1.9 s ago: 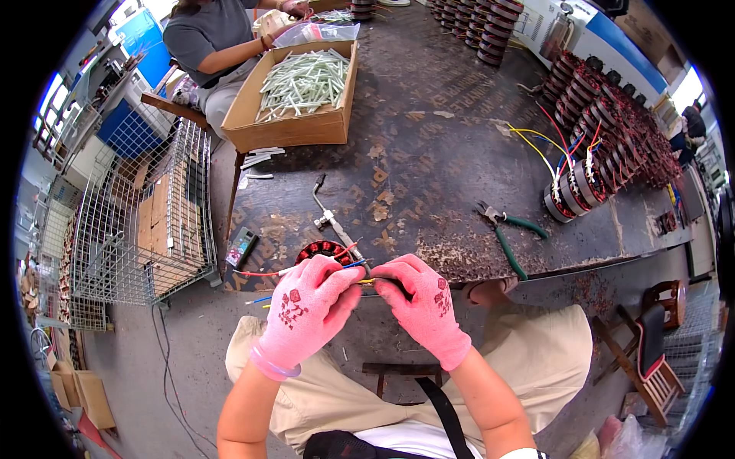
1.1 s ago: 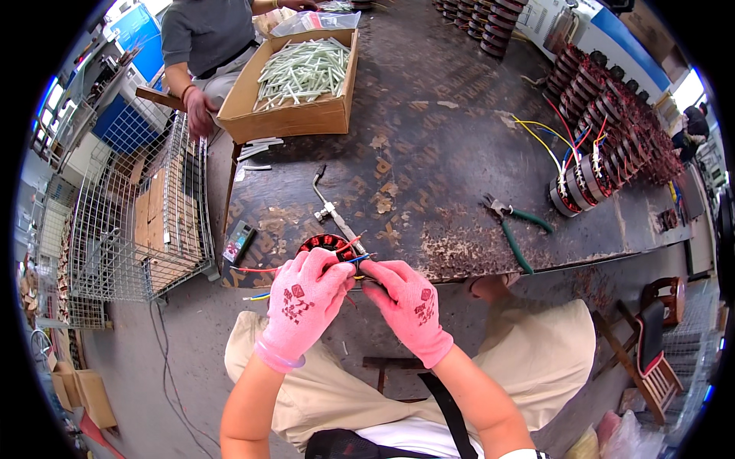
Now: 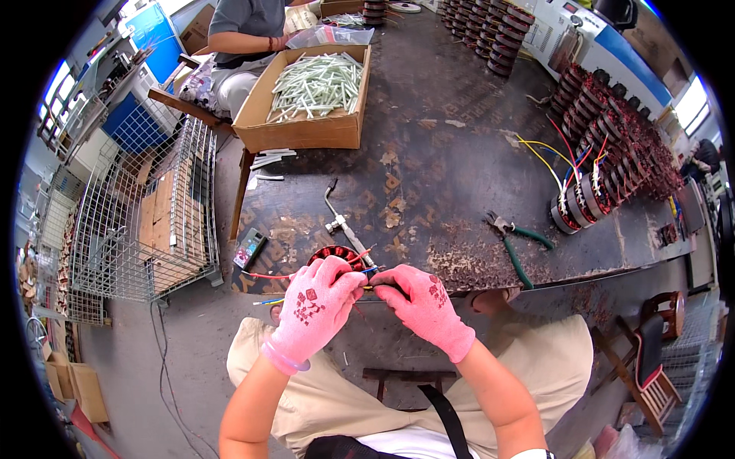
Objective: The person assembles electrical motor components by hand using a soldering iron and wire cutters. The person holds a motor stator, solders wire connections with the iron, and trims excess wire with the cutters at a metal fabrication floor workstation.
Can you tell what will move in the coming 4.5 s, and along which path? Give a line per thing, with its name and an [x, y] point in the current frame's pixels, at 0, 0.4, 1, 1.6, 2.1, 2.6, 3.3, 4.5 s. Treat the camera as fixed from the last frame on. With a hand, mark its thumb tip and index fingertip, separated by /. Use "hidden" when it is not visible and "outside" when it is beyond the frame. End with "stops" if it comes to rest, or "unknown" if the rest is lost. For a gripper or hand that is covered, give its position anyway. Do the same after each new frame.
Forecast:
right hand: [382, 290]/[377, 280] [382, 288]/[378, 279] [385, 303]/[393, 273] [380, 290]/[371, 298] [371, 299]/[376, 285] [376, 296]/[379, 273] [379, 306]/[385, 285] [378, 299]/[381, 278]

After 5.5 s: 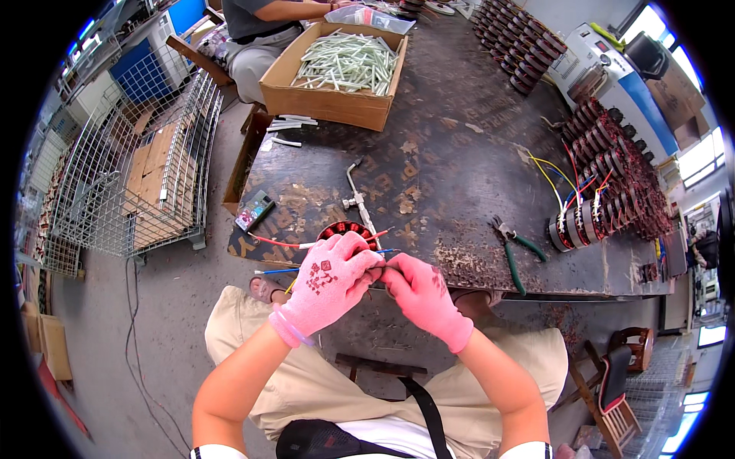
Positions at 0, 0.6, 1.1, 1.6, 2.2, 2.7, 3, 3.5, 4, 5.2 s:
motor stator with red windings and colored leads: [346, 246] [345, 256] [349, 252] [353, 253] [329, 220] stops
slim metal gas soldering torch: [362, 207] [362, 207] [362, 207] [362, 207] [461, 208] [481, 343] [485, 342] [431, 324] [429, 345] [419, 338]
left hand: [369, 274]/[378, 262] [341, 305]/[352, 247] [329, 290]/[350, 246] [344, 283]/[350, 224] [326, 248]/[321, 189] [506, 296]/[516, 278] [512, 298]/[518, 290] [416, 312]/[423, 286] [437, 337]/[441, 319] [296, 252]/[302, 253]
right hand: [383, 278]/[384, 274] [386, 267]/[390, 255] [378, 260]/[380, 260] [404, 208]/[407, 206] [455, 218]/[438, 212] [484, 342]/[446, 331] [470, 346]/[448, 335] [431, 338]/[436, 323] [423, 355]/[426, 337] [431, 346]/[398, 356]

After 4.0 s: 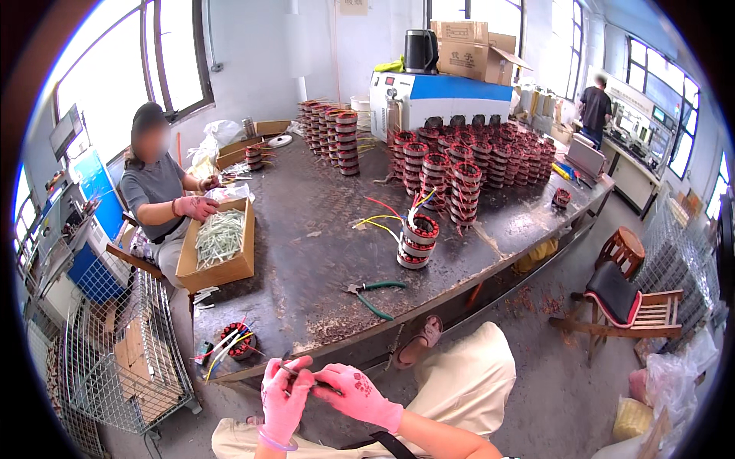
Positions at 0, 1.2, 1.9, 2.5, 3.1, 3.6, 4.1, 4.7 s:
small dark rectangular lighter: [203, 352] [203, 352] [207, 335] [261, 352] [262, 360] [193, 340] [202, 341] [202, 341]
left hand: [306, 373]/[307, 363] [222, 360]/[227, 361] [203, 337]/[204, 327] [261, 354]/[263, 348] [271, 361]/[261, 355] [185, 339]/[183, 330] [200, 332]/[189, 325] [262, 376]/[245, 328]
right hand: [316, 392]/[314, 381] [321, 385]/[311, 403] [313, 388]/[304, 396] [321, 395]/[313, 402] [319, 398]/[311, 407] [322, 394]/[314, 403] [325, 388]/[317, 397] [327, 399]/[319, 405]

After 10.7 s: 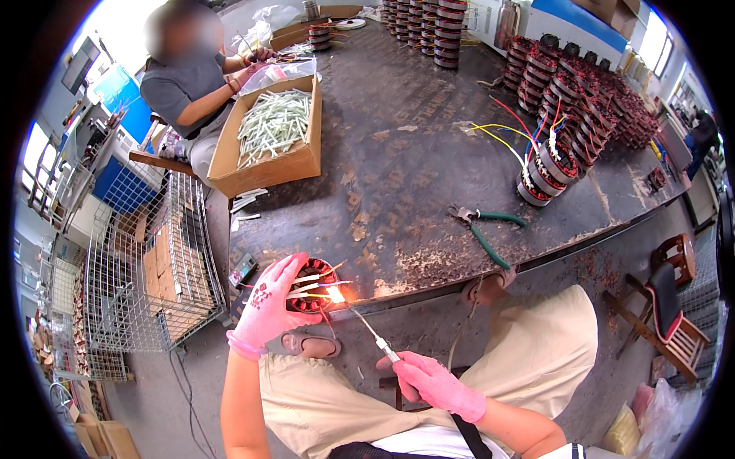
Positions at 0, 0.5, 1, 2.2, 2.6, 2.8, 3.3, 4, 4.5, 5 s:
motor stator with red windings and colored leads: [310, 286] [310, 286] [310, 285] [310, 286] [309, 286] [310, 285] [301, 311] [340, 369] [356, 369] [359, 367]
slim metal gas soldering torch: [385, 347] [386, 348] [386, 348] [385, 348] [385, 348] [385, 347] [451, 328] [488, 322] stops
left hand: [317, 319]/[304, 255] [316, 319]/[304, 256] [315, 319]/[304, 256] [315, 319]/[302, 256] [315, 319]/[302, 256] [316, 318]/[303, 255] [328, 356]/[284, 270] [339, 423]/[346, 328] [346, 403]/[367, 356] [340, 403]/[365, 351]
right hand: [398, 365]/[381, 367] [399, 367]/[383, 367] [400, 366]/[382, 367] [399, 366]/[382, 367] [399, 366]/[381, 367] [399, 366]/[382, 368] [463, 349]/[439, 348] [502, 343]/[480, 354] [505, 349]/[472, 344] [504, 347]/[472, 347]

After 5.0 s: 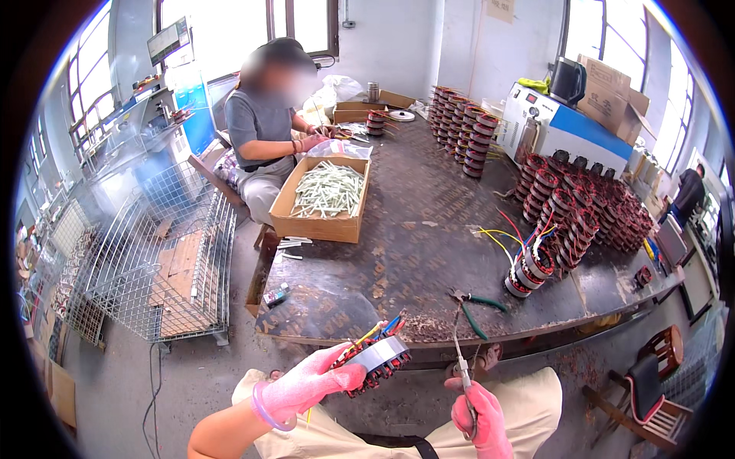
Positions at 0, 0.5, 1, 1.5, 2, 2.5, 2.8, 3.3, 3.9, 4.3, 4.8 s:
motor stator with red windings and colored leads: [373, 359] [364, 348] [364, 347] [368, 344] [372, 344] [376, 347] [380, 348] [377, 346] [375, 347] [375, 359] [376, 358]
left hand: [358, 374]/[376, 356] [371, 393]/[353, 315] [380, 389]/[351, 312] [384, 384]/[352, 307] [384, 382]/[356, 306] [386, 384]/[362, 304] [391, 385]/[366, 309] [391, 387]/[363, 314] [389, 386]/[364, 309] [370, 402]/[381, 325] [339, 381]/[376, 328]

